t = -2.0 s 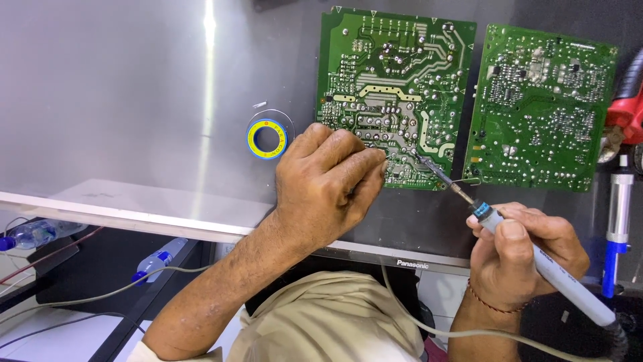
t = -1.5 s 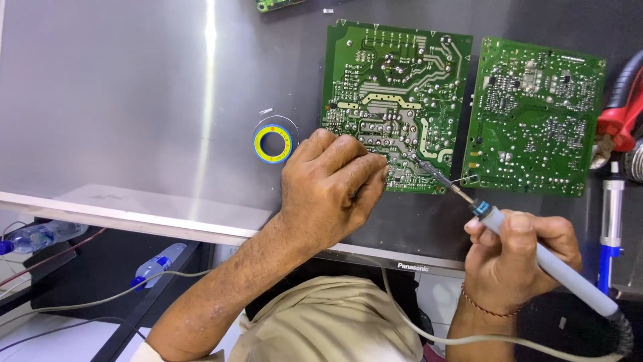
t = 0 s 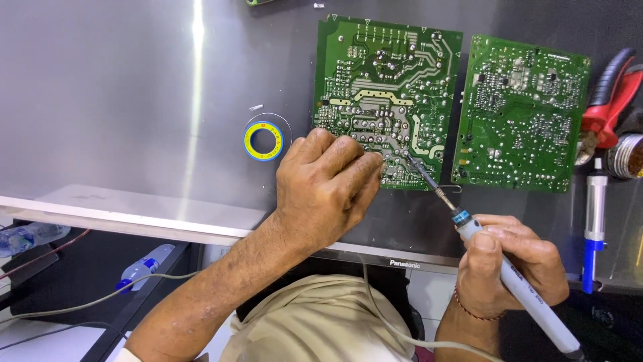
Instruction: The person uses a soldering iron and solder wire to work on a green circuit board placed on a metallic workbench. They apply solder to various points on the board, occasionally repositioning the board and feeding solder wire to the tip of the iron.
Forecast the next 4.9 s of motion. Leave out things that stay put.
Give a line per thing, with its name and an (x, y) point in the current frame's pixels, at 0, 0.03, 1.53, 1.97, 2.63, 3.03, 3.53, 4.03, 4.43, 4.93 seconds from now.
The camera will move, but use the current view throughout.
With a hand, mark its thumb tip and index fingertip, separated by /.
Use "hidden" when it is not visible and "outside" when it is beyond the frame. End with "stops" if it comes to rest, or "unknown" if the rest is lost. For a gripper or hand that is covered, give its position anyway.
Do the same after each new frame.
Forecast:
grey soldering iron: (490, 251) (491, 251) (487, 250) (490, 251) (494, 253) (497, 251) (508, 243) (504, 249) stops
left hand: (379, 158)/(373, 164) (379, 158)/(374, 164) (382, 158)/(374, 166) (380, 158)/(373, 163) (383, 160)/(377, 161) (377, 157)/(376, 157) (377, 150)/(372, 159) (379, 149)/(370, 160) (360, 147)/(374, 157) (361, 147)/(369, 163)
right hand: (489, 236)/(501, 243) (489, 236)/(501, 243) (482, 236)/(496, 244) (486, 235)/(501, 246) (487, 234)/(503, 244) (490, 229)/(505, 238) (498, 219)/(512, 228) (495, 227)/(509, 235) (495, 225)/(508, 233) (491, 229)/(506, 235)

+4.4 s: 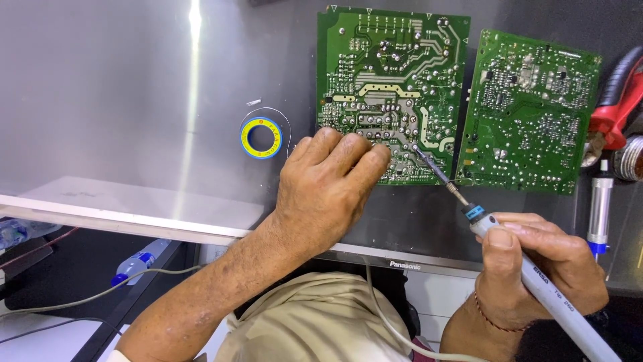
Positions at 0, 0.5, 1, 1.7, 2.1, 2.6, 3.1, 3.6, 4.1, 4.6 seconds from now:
grey soldering iron: (510, 250) (507, 254) (508, 251) (511, 250) (509, 253) (509, 252) (529, 233) (528, 234) (531, 237) (523, 243)
left hand: (363, 146)/(377, 157) (364, 145)/(372, 163) (370, 150)/(371, 165) (359, 147)/(366, 169) stops
right hand: (501, 229)/(513, 237) (496, 233)/(511, 239) (498, 229)/(512, 237) (504, 222)/(515, 235) (499, 228)/(514, 240) (504, 228)/(514, 240) (537, 207)/(526, 226) (529, 210)/(522, 220) (531, 208)/(531, 221) (516, 216)/(527, 229)

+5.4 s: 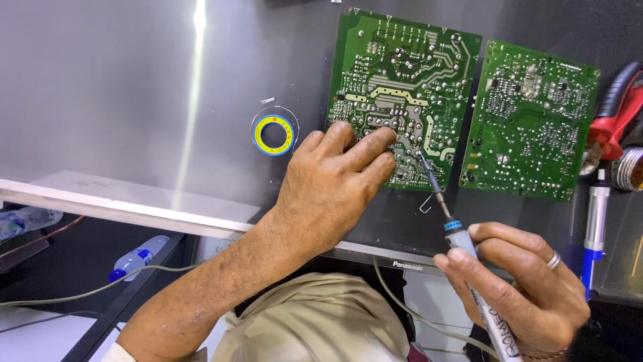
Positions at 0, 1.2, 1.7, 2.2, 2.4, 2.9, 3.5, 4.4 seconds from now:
grey soldering iron: (469, 261) (536, 249) (585, 176) (569, 166) (566, 169) (574, 174) (557, 187) (543, 187)
left hand: (373, 152)/(379, 168) (398, 156)/(397, 159) (399, 160)/(393, 161) (393, 164)/(382, 161) (391, 167)/(382, 164) (389, 173)/(382, 171) (378, 174)/(375, 174) (384, 171)/(382, 171)
right hand: (439, 252)/(452, 251) (533, 235)/(544, 242) (594, 159)/(587, 168) (573, 147)/(570, 147) (569, 150)/(558, 144) (558, 175)/(546, 149) (549, 175)/(545, 168) (528, 176)/(525, 165)

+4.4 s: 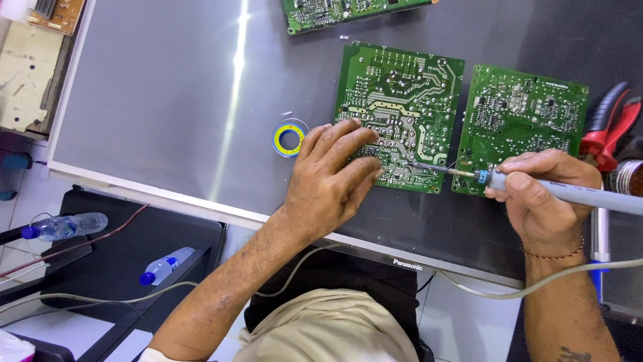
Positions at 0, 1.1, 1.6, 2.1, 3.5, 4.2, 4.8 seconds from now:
grey soldering iron: (527, 186) (569, 193) (598, 193) outside (507, 145) (491, 156) (489, 158)
short piece of solder wire: hidden (376, 162) (354, 85) (355, 83) (365, 110) (368, 115) (369, 116)
left hand: (378, 166)/(377, 166) (371, 162)/(365, 160) (339, 85)/(325, 100) (338, 86)/(338, 99) (348, 111)/(332, 115) (346, 114)/(338, 119) (349, 117)/(344, 121)
right hand: (512, 176)/(510, 167) (567, 181)/(571, 192) (604, 185)/(595, 178) outside (503, 130)/(507, 133) (483, 146)/(498, 139) (478, 147)/(494, 140)

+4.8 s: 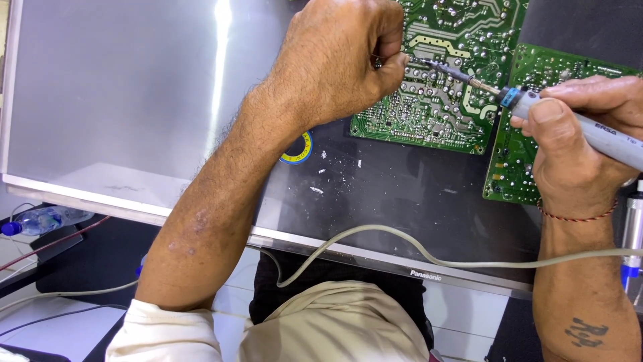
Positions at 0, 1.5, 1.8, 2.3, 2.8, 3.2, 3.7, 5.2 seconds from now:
grey soldering iron: (555, 117) (547, 136) (542, 138) (544, 136) (544, 134) (551, 132) (552, 131) (554, 126)
left hand: (384, 63)/(379, 67) (386, 64)/(380, 65) (388, 64)/(383, 63) (389, 63)/(382, 65) (389, 64)/(383, 66) (394, 53)/(379, 56) (394, 46)/(378, 51) (387, 53)/(380, 52)
right hand: (545, 102)/(561, 94) (511, 127)/(540, 116) (503, 129)/(533, 119) (505, 128)/(535, 117) (506, 127)/(535, 117) (519, 120)/(548, 112) (523, 122)/(553, 112) (530, 111)/(562, 104)

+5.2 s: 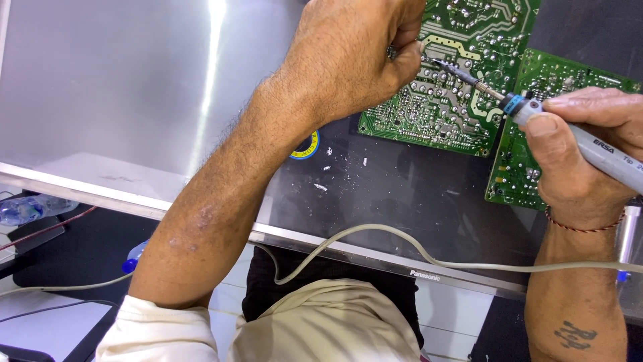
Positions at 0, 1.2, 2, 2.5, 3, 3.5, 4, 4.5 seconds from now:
grey soldering iron: (561, 132) (579, 95) (578, 96) (577, 100) (572, 112) (577, 98) (579, 81) (577, 98)
right hand: (538, 116)/(568, 110) (580, 74)/(589, 101) (577, 73)/(581, 97) (577, 78)/(582, 94) (565, 88)/(574, 90) (561, 78)/(575, 69) (568, 61)/(576, 51) (573, 82)/(579, 74)

